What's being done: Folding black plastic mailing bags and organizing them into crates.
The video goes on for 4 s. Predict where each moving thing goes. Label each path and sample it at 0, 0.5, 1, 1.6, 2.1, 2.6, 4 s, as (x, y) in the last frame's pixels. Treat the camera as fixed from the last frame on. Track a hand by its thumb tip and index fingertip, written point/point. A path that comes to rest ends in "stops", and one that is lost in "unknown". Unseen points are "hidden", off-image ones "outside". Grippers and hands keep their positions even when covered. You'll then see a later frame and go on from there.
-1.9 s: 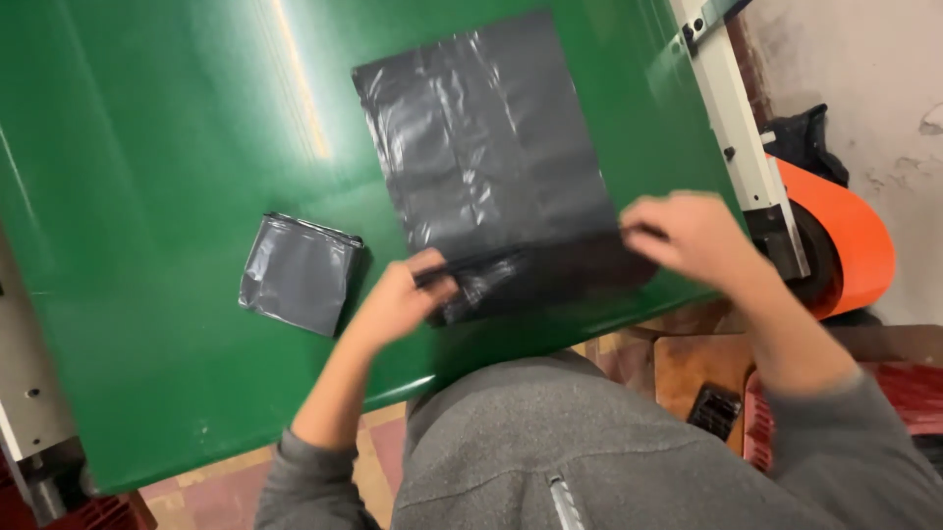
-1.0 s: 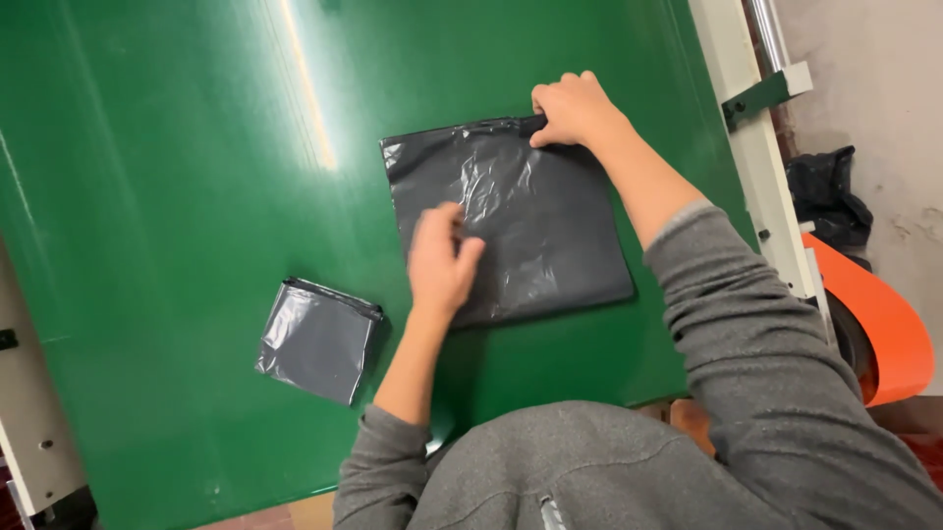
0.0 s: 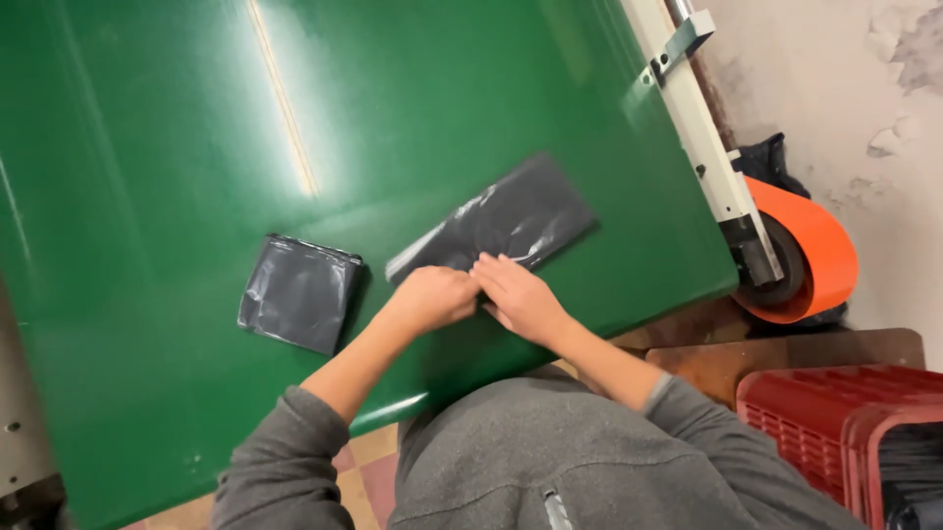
black plastic mailing bag: (498, 228) (528, 232) (465, 261) (328, 304) (388, 374) outside hidden
black plastic mailing bag: (301, 293) (301, 293) (301, 293) (289, 268) hidden hidden hidden
left hand: (467, 291)/(458, 286) (497, 221)/(478, 227) (417, 289)/(399, 280) (303, 286)/(265, 267) (369, 374)/(377, 349) outside (208, 529)/outside
right hand: (495, 299)/(482, 272) (553, 260)/(551, 253) (481, 276)/(495, 240) (350, 313)/(372, 259) (400, 386)/(417, 338) outside (316, 446)/(316, 425)

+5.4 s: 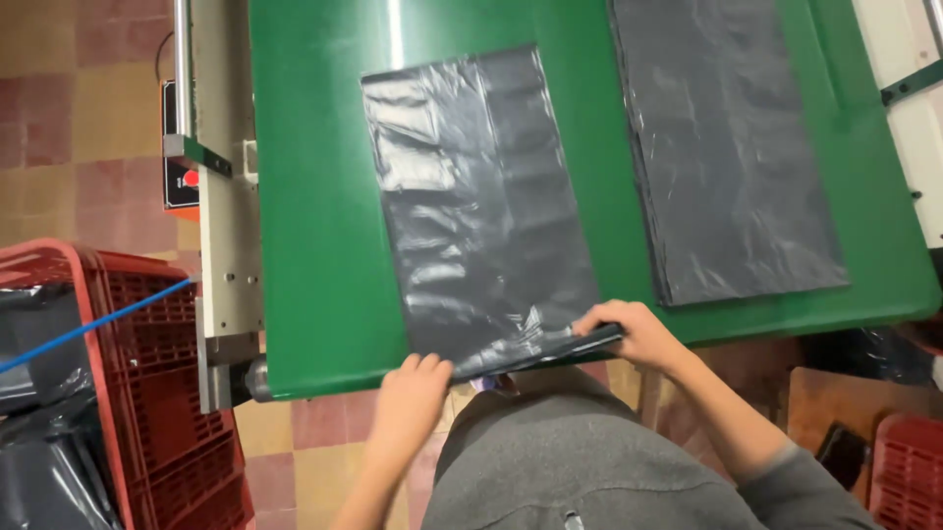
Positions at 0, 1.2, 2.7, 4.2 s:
black plastic mailing bag: (479, 221) (465, 194) (491, 243) (446, 233)
black plastic mailing bag: (725, 147) (725, 147) (725, 147) (747, 50)
left hand: (444, 382)/(447, 365) (413, 142)/(408, 142) (477, 225)/(454, 225) (592, 55)/(596, 68)
right hand: (589, 337)/(584, 326) (498, 118)/(500, 99) (534, 270)/(525, 259) (729, 33)/(732, 23)

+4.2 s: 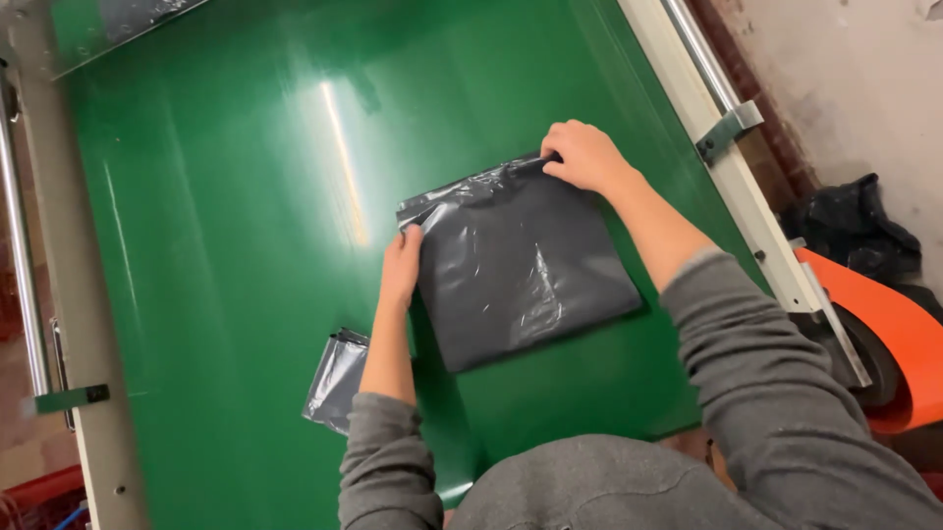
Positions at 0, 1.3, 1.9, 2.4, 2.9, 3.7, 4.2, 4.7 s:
black plastic mailing bag: (519, 262) (550, 304) (613, 326) (410, 422) (391, 428) outside outside hidden
left hand: (405, 230)/(423, 229) (518, 403)/(514, 396) (582, 344)/(554, 334) (353, 488)/(326, 482) (340, 451)/(310, 441) outside outside outside
right hand: (545, 173)/(546, 158) (575, 415)/(552, 380) (641, 381)/(637, 365) (431, 476)/(443, 427) (386, 474)/(401, 431) outside outside outside

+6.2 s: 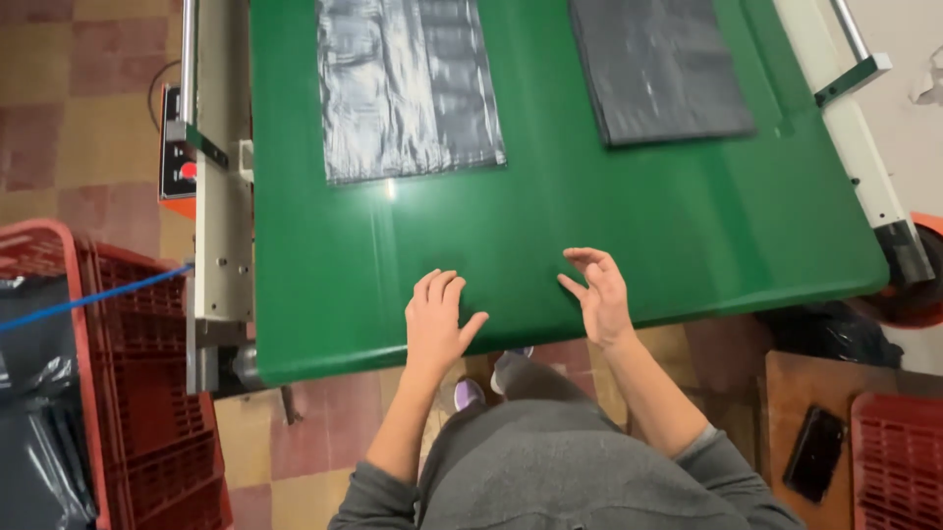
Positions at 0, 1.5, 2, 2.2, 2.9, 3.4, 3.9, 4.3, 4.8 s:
black plastic mailing bag: (408, 85) (470, 183) (477, 184) (490, 190) (512, 225) (528, 226) (507, 204) stops
black plastic mailing bag: (659, 68) (659, 68) (659, 68) (659, 68) (659, 68) (659, 68) (667, 86) (665, 49) (761, 54)
left hand: (483, 315)/(460, 279) (385, 142)/(368, 135) (432, 157)/(419, 154) (379, 176)/(432, 181) (446, 296)/(440, 293) (491, 214)/(479, 224) (605, 246)/(600, 200) (665, 214)/(636, 164) (649, 214)/(649, 204)
right hand: (591, 262)/(581, 251) (526, 125)/(529, 112) (507, 139)/(506, 128) (524, 148)/(524, 137) (526, 294)/(511, 260) (551, 257)/(547, 253) (723, 197)/(765, 185) (702, 170)/(721, 166) (821, 165)/(791, 177)

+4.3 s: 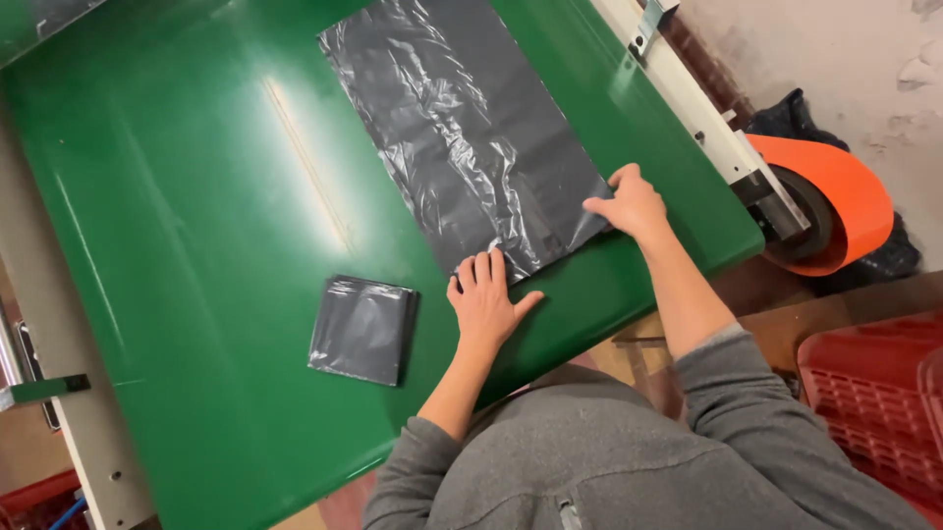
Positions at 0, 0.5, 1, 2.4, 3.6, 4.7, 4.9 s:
black plastic mailing bag: (464, 135) (514, 204) (528, 248) (543, 245) (677, 256) (395, 361) (504, 406)
left hand: (541, 296)/(494, 251) (505, 328)/(504, 315) (418, 193)/(410, 201) (511, 336)/(511, 327) (595, 315)/(569, 307) (408, 424)/(399, 402) (579, 515)/(584, 501)
right hand: (590, 206)/(615, 189) (693, 213)/(668, 225) (550, 122)/(562, 144) (604, 284)/(594, 273) (640, 315)/(655, 293) (426, 454)/(445, 395) (592, 523)/(610, 487)

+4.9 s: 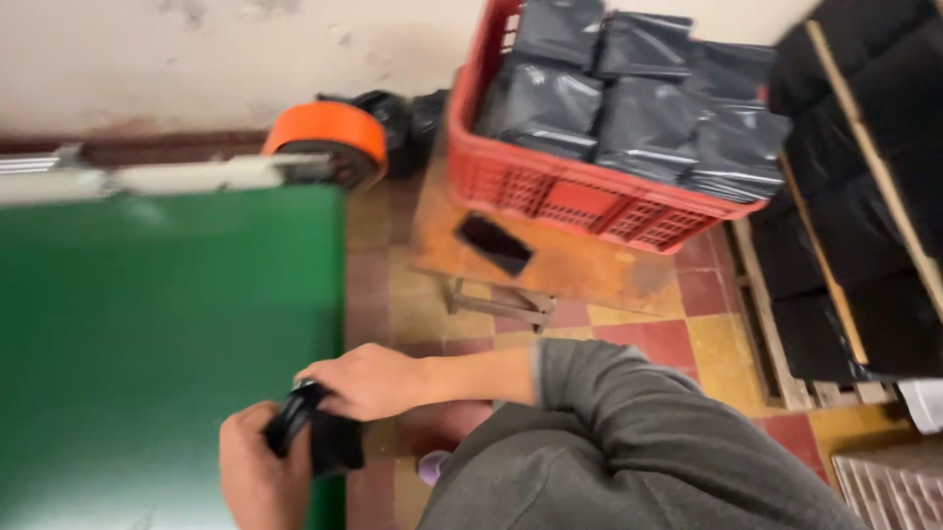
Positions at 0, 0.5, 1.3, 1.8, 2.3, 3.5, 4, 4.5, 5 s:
black plastic mailing bag: (312, 427) (753, 45) hidden hidden hidden hidden hidden hidden hidden
left hand: (301, 419)/(269, 410) (362, 363)/(334, 355) (257, 354)/(246, 348) outside outside outside outside outside outside
right hand: (323, 410)/(298, 379) (785, 35)/(792, 15) (433, 305)/(409, 295) outside outside outside (91, 434)/(138, 473) outside outside

